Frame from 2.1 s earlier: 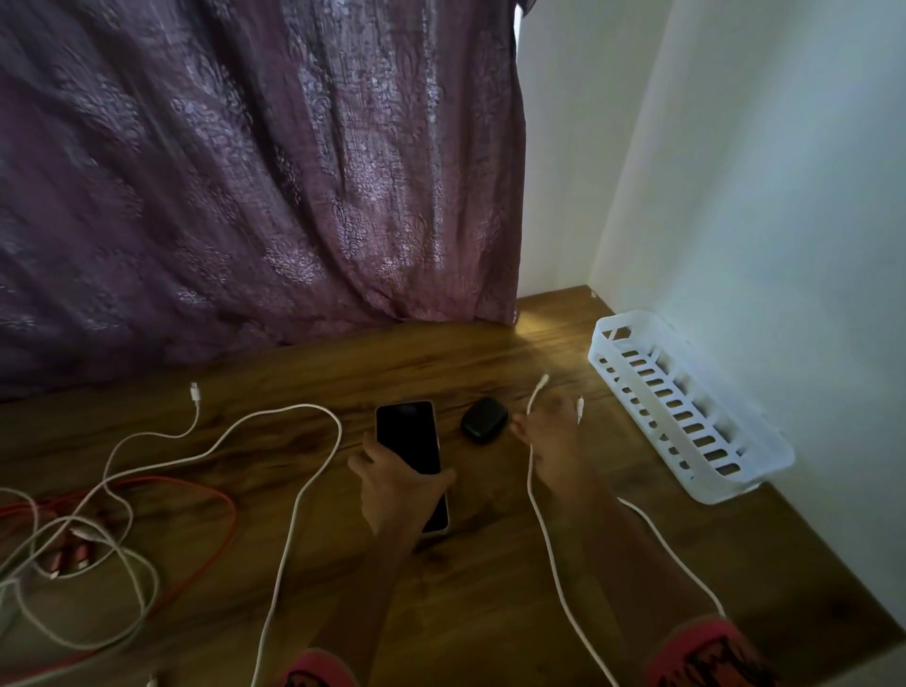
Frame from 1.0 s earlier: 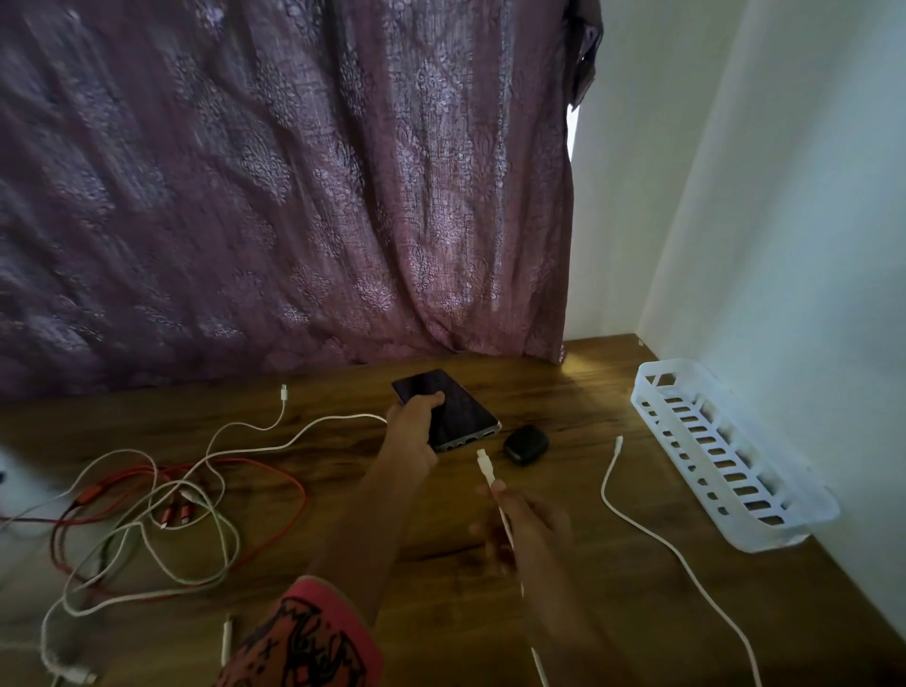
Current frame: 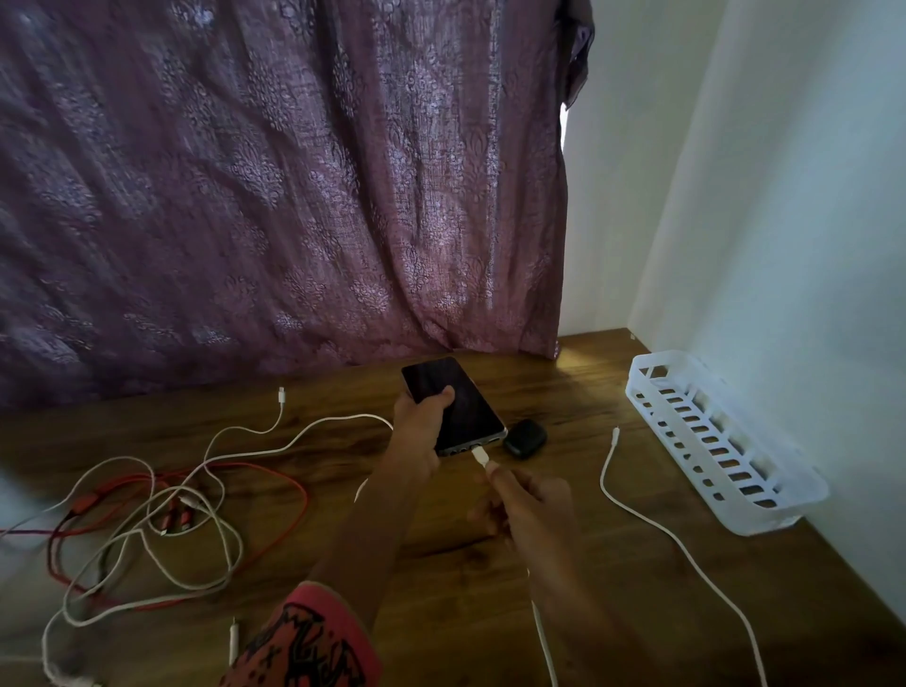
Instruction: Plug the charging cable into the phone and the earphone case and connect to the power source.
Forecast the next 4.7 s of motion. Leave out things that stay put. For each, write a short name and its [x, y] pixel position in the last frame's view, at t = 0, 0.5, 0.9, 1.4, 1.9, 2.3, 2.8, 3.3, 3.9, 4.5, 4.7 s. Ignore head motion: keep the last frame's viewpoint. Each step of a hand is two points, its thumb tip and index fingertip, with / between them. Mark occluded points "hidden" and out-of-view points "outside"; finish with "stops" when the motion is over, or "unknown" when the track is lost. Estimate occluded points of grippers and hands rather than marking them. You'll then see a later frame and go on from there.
black smartphone: [454, 407] [454, 425] [460, 467] [465, 470] [462, 476] stops
black earphone case: [525, 438] [525, 438] [525, 438] [525, 438] [525, 438] [531, 433] [531, 388] [528, 392] [531, 396] [538, 394] [539, 390]
white charging cable: [537, 616] [519, 582] [499, 605] stops
white charging cable: [679, 545] [679, 545] [679, 545] [679, 545] [679, 545] [607, 478] [694, 573] [721, 615] [563, 431] [640, 584] [630, 569]
left hand: [456, 389]/[440, 390] [440, 397]/[433, 406] [433, 432]/[440, 454] [460, 448]/[440, 459] [536, 449]/[497, 404] [535, 442]/[512, 405] [539, 400]/[516, 367] [535, 410]/[512, 368] [530, 419]/[511, 370] [536, 416]/[520, 368] [536, 414]/[522, 365]
right hand: [487, 463]/[469, 486] [493, 459]/[487, 465] [496, 493]/[498, 474] [495, 493]/[497, 480] [600, 429]/[615, 435] [601, 421]/[600, 437] [561, 422]/[560, 424] [558, 426]/[558, 419] [557, 433]/[556, 425] [564, 427]/[560, 427] [563, 421]/[558, 423]

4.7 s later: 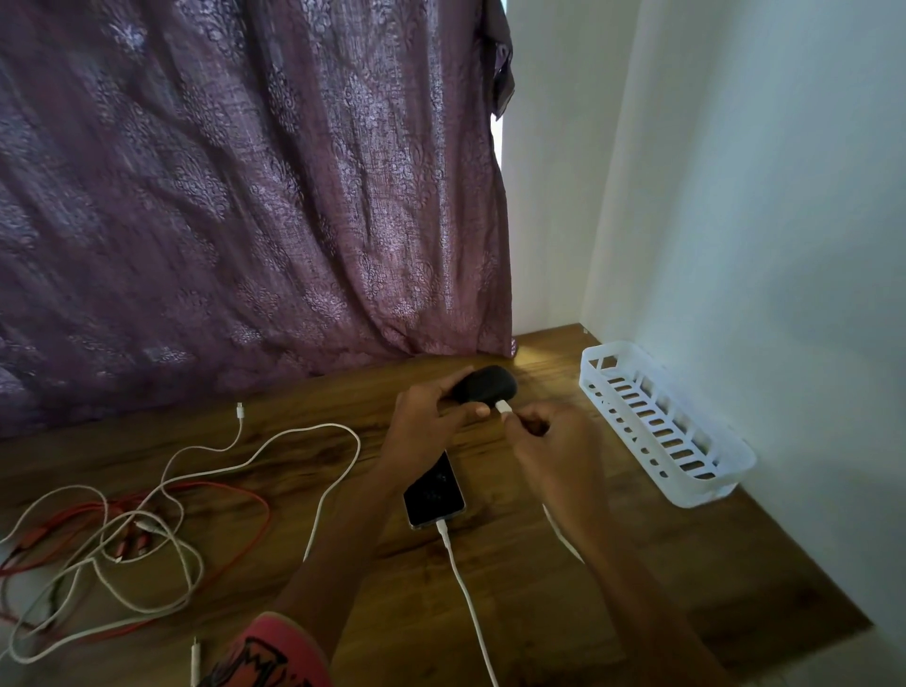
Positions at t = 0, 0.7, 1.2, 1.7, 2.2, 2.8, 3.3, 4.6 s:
black earphone case: [487, 385] [479, 411] [481, 432] stops
white charging cable: [563, 541] [537, 541] [532, 548] [533, 557] [623, 569] stops
left hand: [484, 408]/[470, 363] [480, 425]/[467, 388] [481, 441]/[468, 409] [484, 453]/[466, 408] [497, 484]/[471, 438] outside outside outside
right hand: [507, 412]/[503, 414] [497, 410]/[495, 413] [502, 436]/[502, 432] [503, 444]/[499, 446] [531, 473]/[537, 454] outside outside outside

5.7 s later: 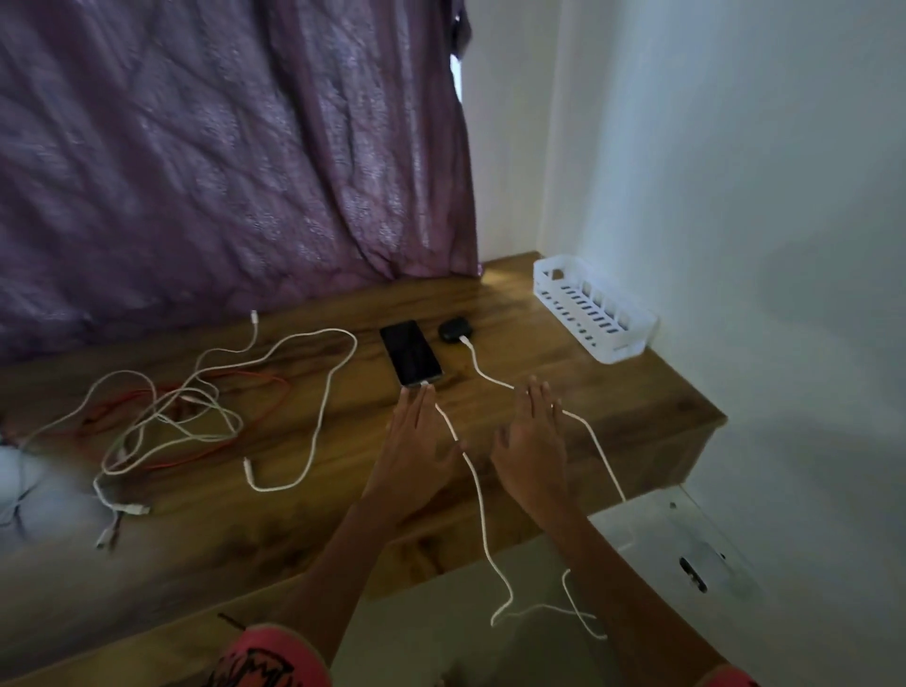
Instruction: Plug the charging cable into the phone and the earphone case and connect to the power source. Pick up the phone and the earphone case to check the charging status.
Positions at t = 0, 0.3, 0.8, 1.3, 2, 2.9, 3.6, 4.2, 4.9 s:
black smartphone: [411, 353] [411, 353] [410, 361] [410, 347] [400, 232] [398, 224] stops
left hand: [468, 435]/[427, 379] [416, 388]/[390, 360] [391, 367]/[393, 354] [383, 339]/[392, 324] [366, 230]/[369, 201] stops
right hand: [503, 417]/[523, 376] [425, 385]/[445, 351] [421, 362]/[425, 361] [437, 347]/[425, 336] [433, 226]/[424, 206] [431, 224]/[421, 198] stops

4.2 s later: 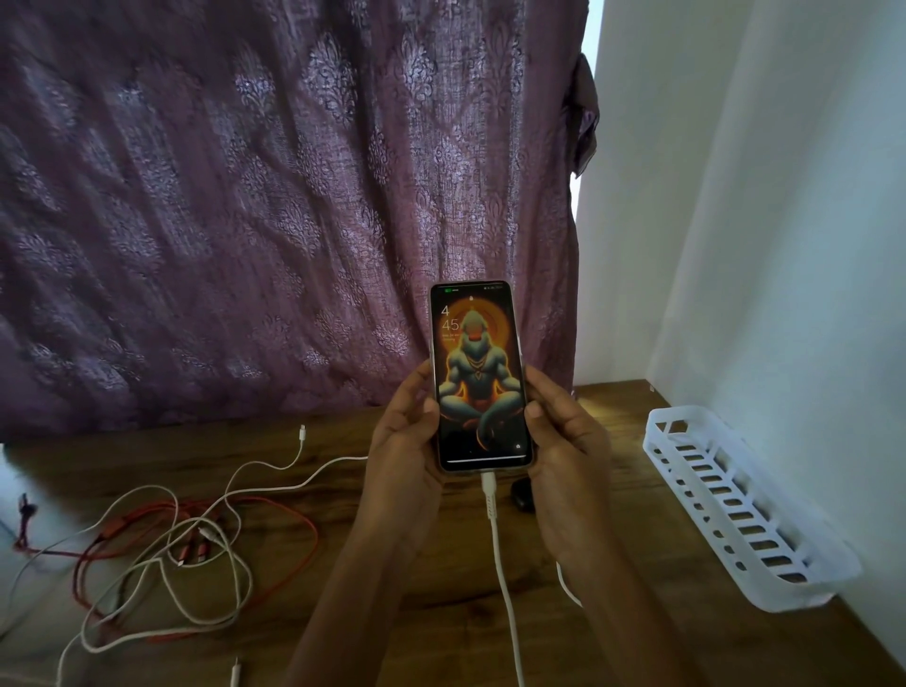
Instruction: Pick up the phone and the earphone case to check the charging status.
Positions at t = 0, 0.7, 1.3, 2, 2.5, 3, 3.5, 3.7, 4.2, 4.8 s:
black smartphone: [481, 377] [483, 378] [483, 378] [480, 380] [478, 382] [475, 395] [467, 420] [464, 448] [464, 515] [464, 530]
left hand: [434, 399]/[447, 359] [437, 402]/[448, 363] [437, 403]/[446, 361] [433, 405]/[440, 364] [431, 408]/[440, 366] [431, 419]/[437, 376] [428, 445]/[435, 407] [430, 471]/[437, 437] [432, 533]/[436, 506] [432, 543]/[427, 519]
right hand: [527, 406]/[518, 366] [528, 406]/[520, 366] [530, 407]/[522, 367] [526, 409]/[519, 370] [523, 412]/[515, 371] [519, 423]/[512, 384] [505, 449]/[500, 412] [499, 476]/[497, 443] [494, 530]/[493, 504] [495, 537]/[491, 516]

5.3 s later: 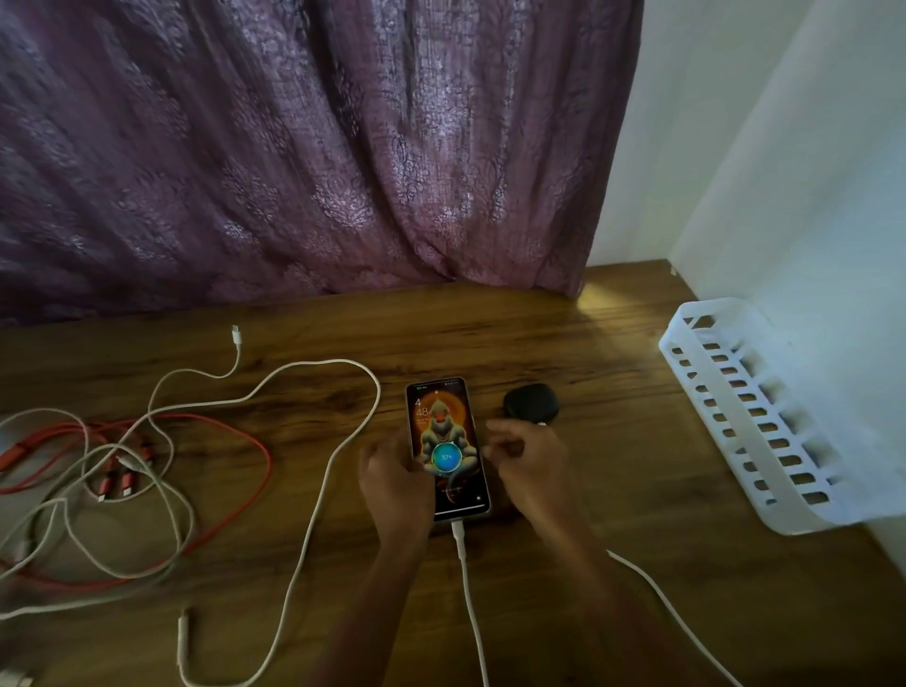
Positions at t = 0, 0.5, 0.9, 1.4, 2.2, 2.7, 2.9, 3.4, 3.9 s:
black earphone case: [531, 404] [535, 405] [548, 363] [649, 202] [787, 202] [820, 222] [810, 227] [770, 227] [756, 232]
left hand: [419, 453]/[410, 421] [526, 429]/[519, 389] [522, 384]/[522, 331] [575, 269]/[607, 129] [586, 285]/[708, 47] [595, 297]/[780, 45] [592, 301]/[763, 62] [571, 294]/[684, 75] [576, 297]/[686, 84]
right hand: [493, 439]/[490, 412] [549, 428]/[531, 375] [560, 392]/[554, 327] [630, 275]/[688, 110] [687, 307]/[870, 38] [698, 320]/outside [696, 316]/outside [685, 321]/[875, 57] [682, 315]/[848, 85]

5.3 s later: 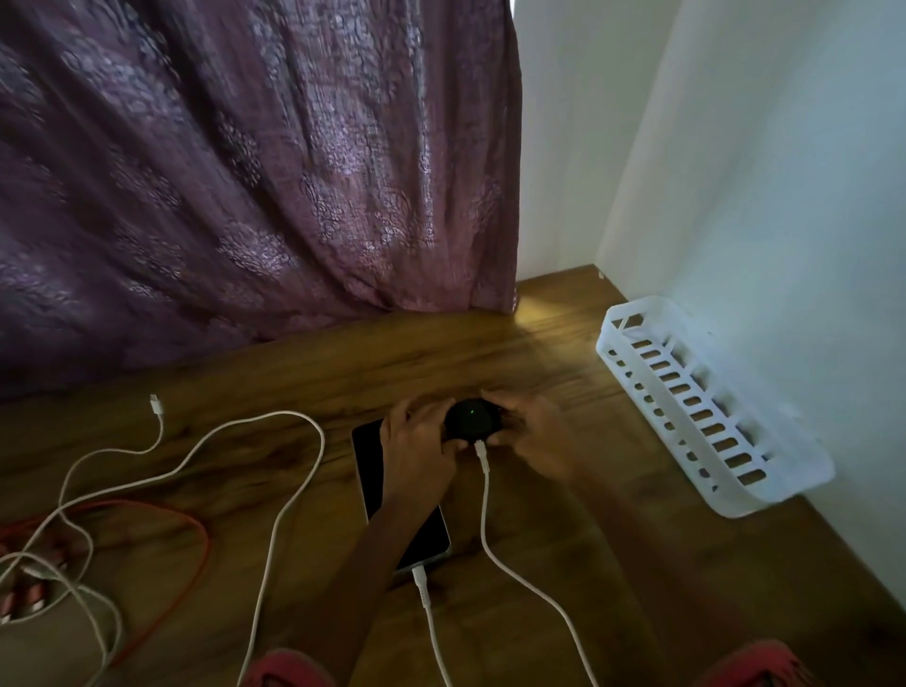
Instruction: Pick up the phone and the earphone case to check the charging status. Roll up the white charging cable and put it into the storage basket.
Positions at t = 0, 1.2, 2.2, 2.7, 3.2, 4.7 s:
white plastic storage basket: [708, 407] [667, 400] [546, 380] [345, 546] [368, 671] outside
left hand: [459, 429]/[447, 387] [697, 426]/[676, 452] [561, 471]/[563, 427] outside outside outside
right hand: [489, 440]/[482, 391] [752, 412]/[775, 387] [637, 406]/[638, 390] [364, 627]/[370, 604] outside outside

